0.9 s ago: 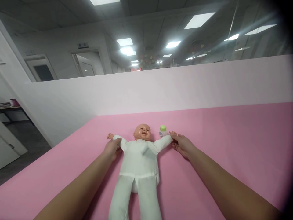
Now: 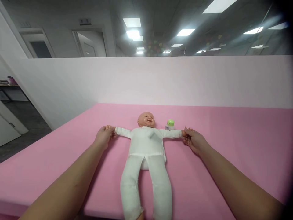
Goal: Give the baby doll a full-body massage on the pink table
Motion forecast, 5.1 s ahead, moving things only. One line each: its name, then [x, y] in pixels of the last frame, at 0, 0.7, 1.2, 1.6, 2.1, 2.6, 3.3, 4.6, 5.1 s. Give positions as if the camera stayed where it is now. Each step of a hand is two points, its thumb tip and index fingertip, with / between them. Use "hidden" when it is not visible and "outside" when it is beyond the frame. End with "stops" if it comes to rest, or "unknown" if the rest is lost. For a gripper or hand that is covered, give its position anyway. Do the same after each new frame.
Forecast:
right hand: [183, 128]/[186, 132] [182, 134]/[182, 134] [184, 134]/[182, 131] [184, 136]/[184, 131] [186, 131]/[185, 131] [186, 135]/[185, 132] [186, 136]/[185, 129] [183, 136]/[186, 136] [185, 133]/[185, 133]

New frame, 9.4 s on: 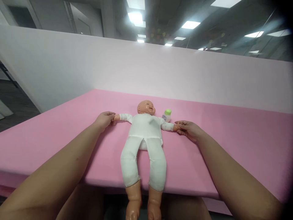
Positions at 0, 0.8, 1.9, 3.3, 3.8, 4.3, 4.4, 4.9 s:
left hand: [117, 116]/[115, 115] [116, 115]/[116, 116] [128, 115]/[124, 114] [124, 113]/[122, 113] [117, 117]/[113, 116] [118, 112]/[114, 110] [122, 112]/[118, 107] [135, 125]/[140, 126]
right hand: [177, 125]/[176, 123] [179, 122]/[177, 124] [170, 121]/[171, 120] [176, 117]/[178, 114] [174, 125]/[177, 124] [178, 117]/[184, 112] [175, 117]/[182, 109] [158, 131]/[152, 127]

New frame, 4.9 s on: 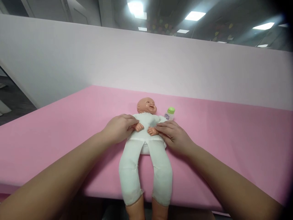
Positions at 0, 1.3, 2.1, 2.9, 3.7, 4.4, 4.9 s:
left hand: [135, 126]/[140, 126] [118, 113]/[113, 107] [137, 124]/[142, 122] [111, 114]/[104, 109] [133, 125]/[136, 127] [108, 116]/[106, 113] [117, 111]/[109, 102]
right hand: [160, 133]/[154, 128] [178, 117]/[187, 107] [162, 130]/[153, 124] [179, 123]/[185, 117] [160, 134]/[153, 130] unknown

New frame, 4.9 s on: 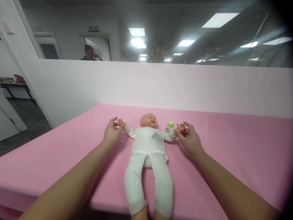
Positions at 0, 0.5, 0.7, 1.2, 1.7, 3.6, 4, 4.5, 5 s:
left hand: [124, 126]/[117, 118] [139, 138]/[143, 138] [139, 134]/[139, 127] [116, 129]/[111, 124] [121, 125]/[115, 121] [122, 123]/[117, 119] [142, 139]/[145, 137] [132, 127]/[132, 124] [116, 130]/[115, 126]
right hand: [176, 131]/[183, 123] [162, 145]/[156, 142] [164, 139]/[162, 133] [181, 132]/[185, 130] [178, 130]/[183, 125] [179, 130]/[183, 124] [162, 145]/[154, 141] [177, 130]/[178, 123] [182, 136]/[183, 130]

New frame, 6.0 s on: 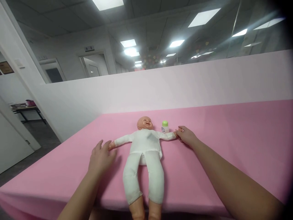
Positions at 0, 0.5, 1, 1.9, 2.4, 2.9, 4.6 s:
left hand: [114, 149]/[110, 142] [120, 183]/[118, 165] [128, 215]/[133, 194] [137, 142]/[138, 137] [123, 184]/[125, 170] [117, 209]/[121, 195] [105, 202]/[108, 190]
right hand: [176, 132]/[178, 127] [176, 132]/[178, 127] [172, 128]/[178, 120] [156, 141]/[150, 134] [173, 127]/[179, 121] [175, 131]/[183, 125] [173, 132]/[178, 124]

